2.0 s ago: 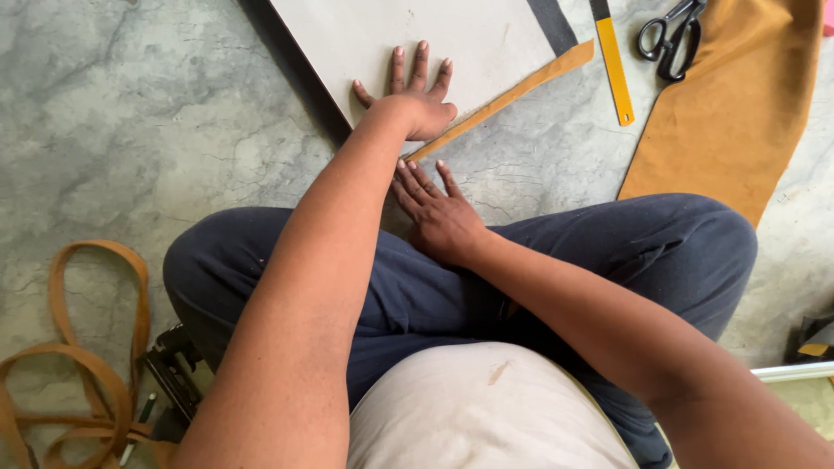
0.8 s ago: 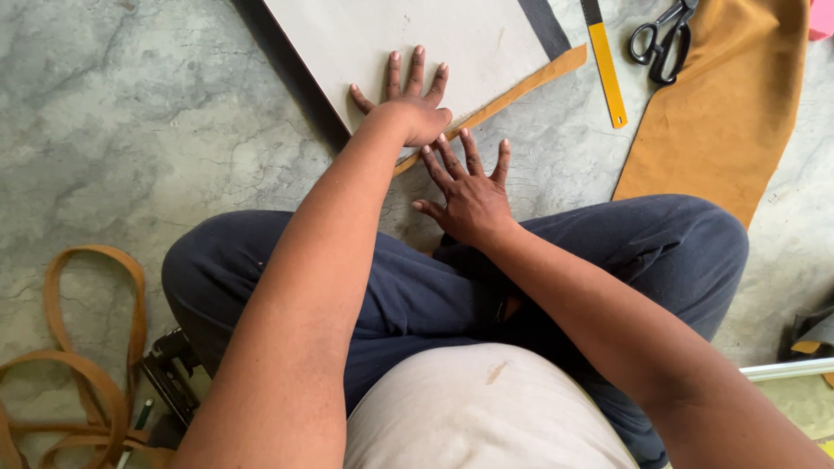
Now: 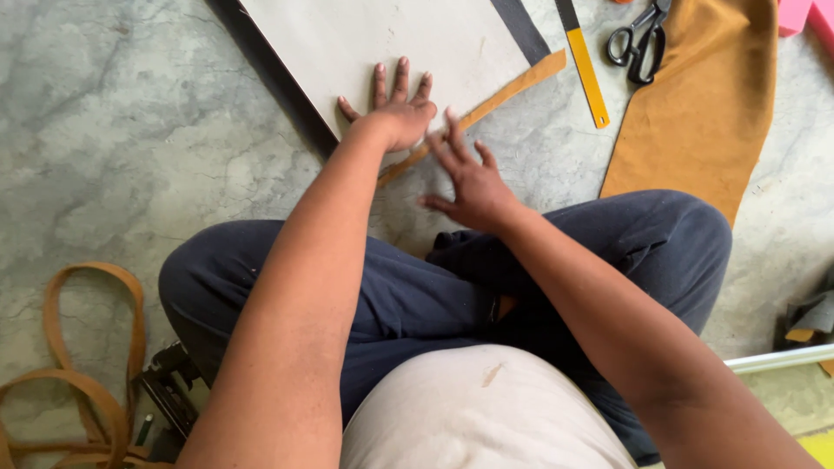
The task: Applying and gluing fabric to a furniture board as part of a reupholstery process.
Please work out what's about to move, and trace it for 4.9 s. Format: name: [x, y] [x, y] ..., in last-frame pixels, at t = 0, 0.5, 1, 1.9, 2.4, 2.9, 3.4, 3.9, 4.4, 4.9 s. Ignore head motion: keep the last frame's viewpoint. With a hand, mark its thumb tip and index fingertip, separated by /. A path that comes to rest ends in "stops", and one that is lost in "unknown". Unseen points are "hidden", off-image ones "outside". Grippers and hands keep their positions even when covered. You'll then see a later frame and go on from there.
white board with tan fabric covering: [384, 55] [385, 54] [384, 54] [383, 59] [401, 65] [429, 71] stops
left hand: [425, 107]/[428, 72] [424, 107]/[429, 72] [424, 107]/[429, 70] [423, 109]/[426, 70] [419, 109]/[428, 75] [394, 161]/[389, 126] [391, 149]/[390, 137] [396, 158]/[390, 138] [396, 161]/[386, 141] [396, 165]/[386, 141]
right hand: [420, 200]/[431, 132] [446, 157]/[489, 101] [427, 182]/[465, 120] [410, 209]/[412, 153] [413, 217]/[406, 163] [409, 195]/[401, 182] [402, 191]/[405, 190] [398, 192]/[417, 134] [435, 158]/[451, 104] [429, 219]/[420, 176]

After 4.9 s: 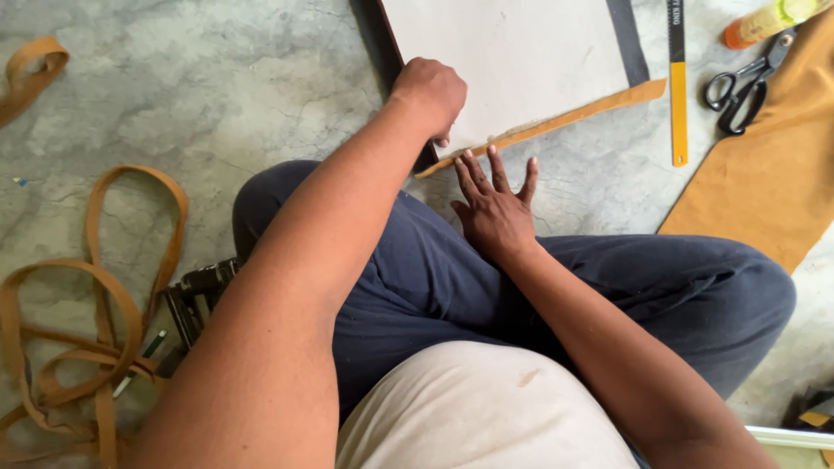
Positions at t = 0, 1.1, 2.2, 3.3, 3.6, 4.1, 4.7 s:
white board with tan fabric covering: [502, 55] [500, 52] [492, 32] [499, 57] stops
right hand: [455, 202]/[459, 158] [442, 204]/[450, 156] [437, 206]/[449, 155] [438, 207]/[449, 156] [438, 206]/[448, 158] [433, 211]/[449, 157] [446, 207]/[463, 156]

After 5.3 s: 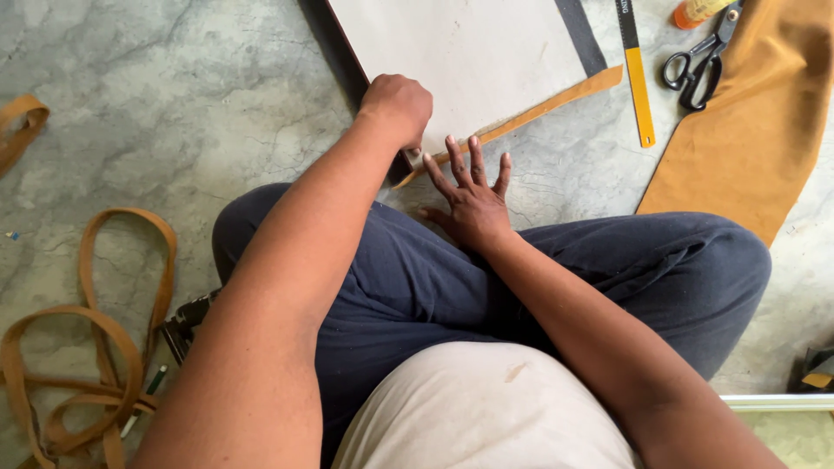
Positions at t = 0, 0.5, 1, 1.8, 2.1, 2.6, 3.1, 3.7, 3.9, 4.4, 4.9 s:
white board with tan fabric covering: [456, 56] [455, 45] [453, 44] [458, 48] [458, 44] [454, 36] [452, 26] [443, 17] [443, 23] [460, 23] [467, 27]
left hand: [413, 150]/[408, 129] [416, 150]/[408, 129] [417, 148]/[408, 129] [416, 145]/[412, 125] [419, 148]/[413, 123] [419, 148]/[411, 128] [424, 147]/[413, 121] [337, 43]/[318, 46] [336, 61]/[301, 55] [346, 46]/[344, 45] [350, 40]/[349, 42]
right hand: [421, 212]/[432, 154] [483, 142]/[535, 106] [527, 107]/[578, 79] [413, 219]/[422, 167] [430, 200]/[451, 146] [557, 89]/[599, 68] [431, 207]/[447, 152] [631, 63]/[641, 55] [630, 53]/[641, 48] [630, 48]/[635, 49] [627, 50]/[630, 53]

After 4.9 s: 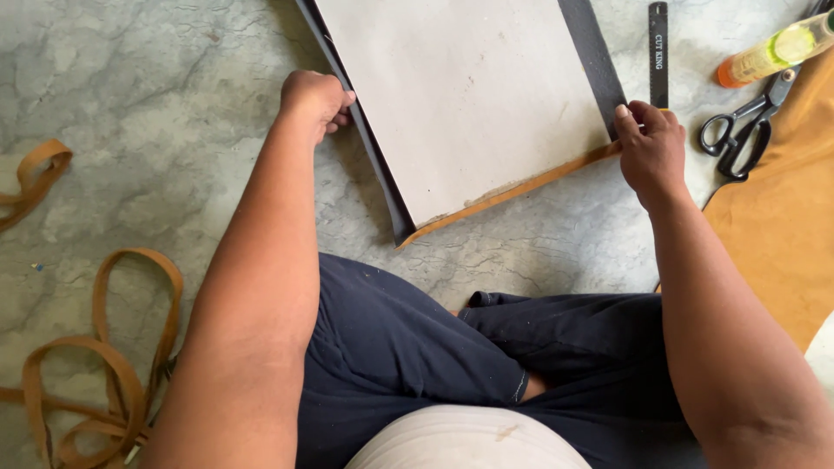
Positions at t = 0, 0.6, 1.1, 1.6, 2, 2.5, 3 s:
white board with tan fabric covering: [463, 85] [458, 87] [450, 88] [462, 94] [453, 92] [447, 93] [469, 86]
right hand: [621, 110]/[626, 111] [620, 102]/[620, 107] [595, 115]/[588, 122] [638, 105]/[643, 97] [594, 114]/[600, 110] [570, 153]/[586, 151] [546, 172]/[555, 170]

